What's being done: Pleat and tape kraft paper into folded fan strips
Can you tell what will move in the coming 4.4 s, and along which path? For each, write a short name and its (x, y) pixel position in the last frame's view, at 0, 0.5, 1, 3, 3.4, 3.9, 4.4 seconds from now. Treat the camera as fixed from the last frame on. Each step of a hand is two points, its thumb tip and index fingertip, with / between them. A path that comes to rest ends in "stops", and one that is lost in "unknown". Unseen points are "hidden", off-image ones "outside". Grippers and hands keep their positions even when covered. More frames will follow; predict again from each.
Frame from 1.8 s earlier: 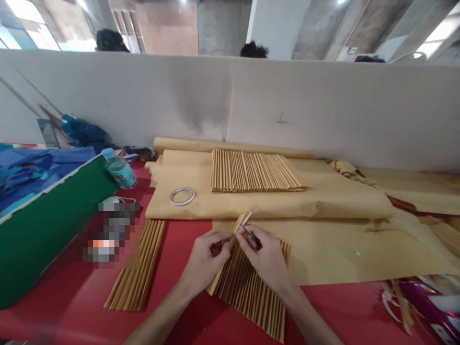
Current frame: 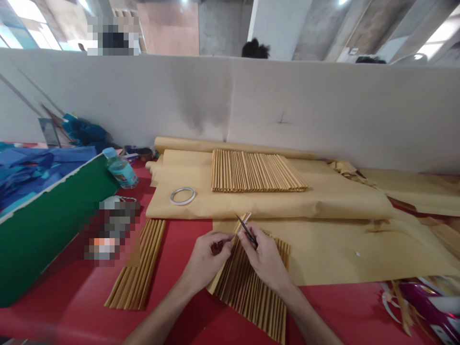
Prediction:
metal utility knife: (249, 234) (252, 233) (249, 238) (372, 192) (259, 245) (246, 264) (263, 237)
left hand: (233, 241)/(240, 239) (232, 240)/(237, 236) (231, 241)/(238, 238) (232, 240)/(237, 237) (228, 236)/(233, 231) (230, 237)/(235, 232) (226, 233)/(230, 228)
right hand: (239, 232)/(239, 239) (241, 231)/(238, 236) (238, 234)/(237, 238) (336, 173)/(321, 174) (248, 239)/(235, 224) (254, 245)/(228, 231) (261, 231)/(252, 218)

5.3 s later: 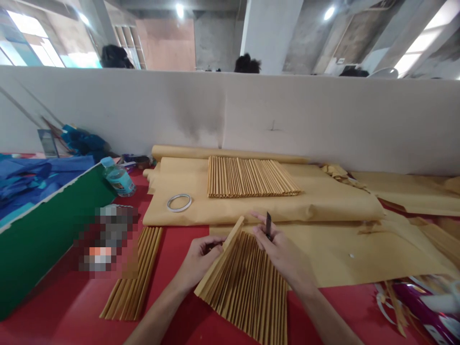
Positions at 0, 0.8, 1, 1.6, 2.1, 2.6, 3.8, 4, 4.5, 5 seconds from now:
metal utility knife: (268, 226) (275, 240) (279, 241) stops
white tape roll: (179, 203) (199, 206) (220, 216) (219, 227) (215, 225) (204, 218) (185, 207) stops
white tape strip: hidden hidden hidden hidden (226, 233) (220, 247) (229, 225) (223, 225) (242, 230) (232, 239)
left hand: (226, 246)/(233, 242) (197, 216)/(199, 215) (213, 228)/(216, 227) (221, 237)/(226, 235) (219, 234)/(221, 235) (200, 219)/(204, 220) (223, 238)/(218, 245) (227, 242)/(226, 244) stops
right hand: (256, 225)/(250, 216) (283, 240)/(273, 234) (265, 229)/(258, 217) (232, 238)/(229, 234) (237, 234)/(236, 236) (236, 249)/(222, 251) (234, 248)/(231, 233) (230, 251)/(223, 235) (243, 237)/(243, 234) (235, 237)/(239, 236)

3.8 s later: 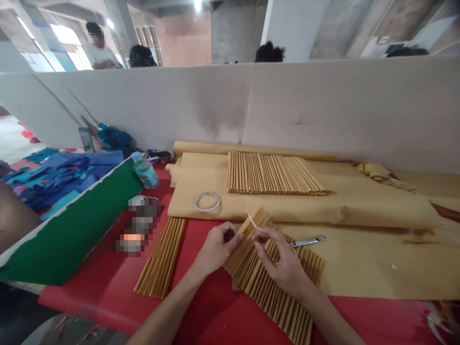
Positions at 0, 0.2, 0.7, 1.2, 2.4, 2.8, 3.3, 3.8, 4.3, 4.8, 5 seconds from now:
white tape strip: (252, 221) (246, 220) (267, 227) (256, 235) (255, 230) (255, 233) (255, 234) (253, 230) (248, 233) (253, 233) (254, 235)
left hand: (247, 233)/(240, 241) (251, 238)/(249, 240) (248, 238)/(244, 239) (251, 240)/(246, 240) (251, 242)/(248, 239) (252, 243)/(250, 240) (254, 244)/(254, 241) (251, 239)/(250, 238) (250, 237)/(252, 235) (253, 244)/(251, 242) (252, 247)/(248, 246)
right hand: (258, 244)/(255, 229) (253, 247)/(247, 231) (268, 234)/(268, 231) (259, 234)/(263, 233) (254, 236)/(255, 234) (257, 235)/(254, 235) (260, 232)/(259, 233) (260, 246)/(243, 235) (261, 244)/(247, 228) (256, 246)/(246, 236) (257, 245)/(247, 236)

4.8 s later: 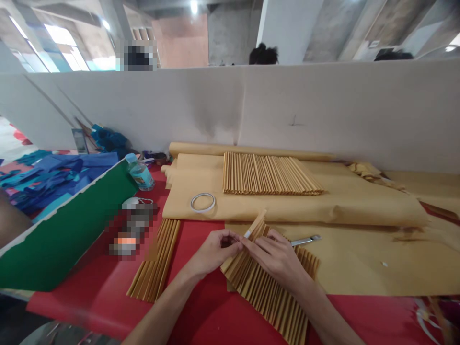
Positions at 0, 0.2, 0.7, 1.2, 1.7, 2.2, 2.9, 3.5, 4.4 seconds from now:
metal utility knife: (304, 241) (304, 241) (298, 245) (295, 231) (272, 233) (248, 235) stops
white tape strip: (247, 234) (248, 235) (237, 224) (239, 225) (242, 223) stops
left hand: (246, 245)/(245, 242) (246, 248)/(242, 246) (234, 231)/(233, 236) (239, 233)/(233, 239) (238, 233)/(239, 235) (238, 230)/(241, 230) stops
right hand: (251, 247)/(241, 237) (251, 245)/(242, 237) (297, 246)/(294, 242) (288, 231)/(285, 227) (256, 240)/(249, 233) (255, 239)/(248, 229) stops

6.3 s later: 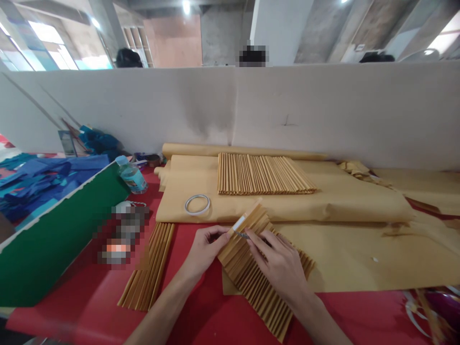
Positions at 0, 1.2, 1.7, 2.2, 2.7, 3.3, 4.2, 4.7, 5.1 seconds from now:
metal utility knife: (245, 236) (256, 243) (248, 241) (251, 242) (252, 242) (259, 231) (293, 213) (386, 192) (326, 240)
white tape strip: (238, 223) (240, 223) (237, 223) (237, 223) (237, 224) (240, 223) (267, 210) hidden hidden
left hand: (235, 233)/(237, 232) (236, 234)/(239, 234) (233, 233)/(234, 232) (230, 232)/(232, 232) (231, 234)/(231, 233) (235, 233)/(237, 233) (235, 235)/(239, 236) (234, 233)/(234, 231) (204, 218)/(207, 210)
right hand: (253, 241)/(245, 230) (251, 238)/(249, 236) (253, 246)/(248, 248) (259, 248)/(248, 243) (264, 248)/(250, 244) (245, 233)/(244, 230) (269, 211)/(269, 217) (374, 158)/(362, 168) (318, 239)/(319, 243)

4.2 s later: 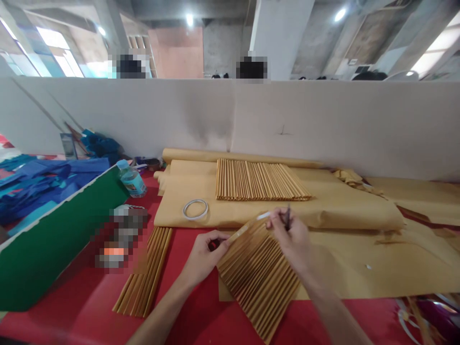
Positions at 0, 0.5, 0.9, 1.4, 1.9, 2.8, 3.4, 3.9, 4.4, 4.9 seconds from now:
metal utility knife: (287, 218) (376, 200) (321, 246) (331, 264) stops
white tape roll: (195, 210) (195, 210) (196, 209) (226, 221) (225, 225) (226, 228) (196, 206) stops
white tape strip: hidden hidden hidden hidden hidden (229, 240) (235, 239) (242, 231) (234, 234) (229, 239)
left hand: (232, 240)/(236, 240) (231, 238)/(232, 236) (202, 222)/(205, 214) (221, 231)/(222, 230) (226, 235)/(228, 235) (220, 231)/(224, 235) (205, 218)/(209, 218) (224, 241)/(222, 243) (224, 238)/(217, 246) (223, 238)/(220, 249)
right hand: (265, 216)/(265, 222) (364, 168)/(354, 177) (313, 245)/(315, 250) (237, 238)/(232, 215) (233, 243)/(225, 231) (244, 253)/(234, 252) (249, 249)/(236, 247) (252, 239)/(248, 232) (243, 239)/(242, 231) (238, 241)/(235, 234)

